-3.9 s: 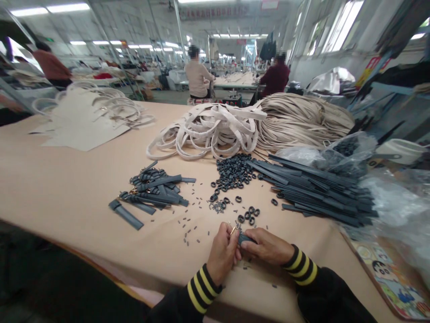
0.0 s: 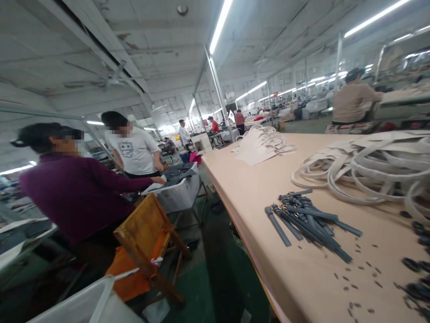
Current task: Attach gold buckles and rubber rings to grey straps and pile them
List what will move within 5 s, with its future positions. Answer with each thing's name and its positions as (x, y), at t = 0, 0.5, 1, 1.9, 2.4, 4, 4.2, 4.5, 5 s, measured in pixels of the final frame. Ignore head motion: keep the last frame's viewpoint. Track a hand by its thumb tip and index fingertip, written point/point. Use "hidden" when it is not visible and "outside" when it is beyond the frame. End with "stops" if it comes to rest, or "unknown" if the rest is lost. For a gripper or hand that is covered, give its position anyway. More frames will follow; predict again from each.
grey strap with gold buckle: hidden hidden outside outside outside (298, 190) (302, 193) hidden hidden

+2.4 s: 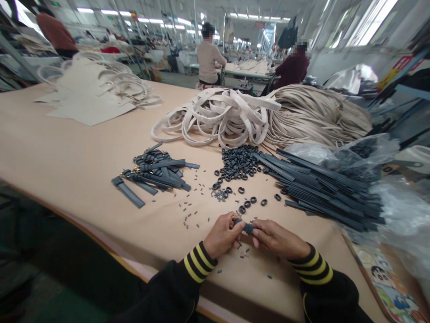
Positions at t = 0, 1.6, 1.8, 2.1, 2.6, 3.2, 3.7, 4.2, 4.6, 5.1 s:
grey strap with gold buckle: (248, 229) (150, 151) (155, 154) hidden hidden hidden hidden hidden hidden hidden
long flat grey strap: hidden hidden hidden hidden hidden hidden hidden (306, 197) (240, 216) (249, 235)
left hand: (246, 223)/(241, 228) (148, 156)/(145, 152) (153, 150)/(155, 151) (167, 164)/(170, 162) (182, 174)/(180, 162) (238, 215)/(242, 218) (237, 214)/(240, 219) (233, 205)/(237, 207) (222, 198)/(222, 201) (229, 203)/(226, 209)

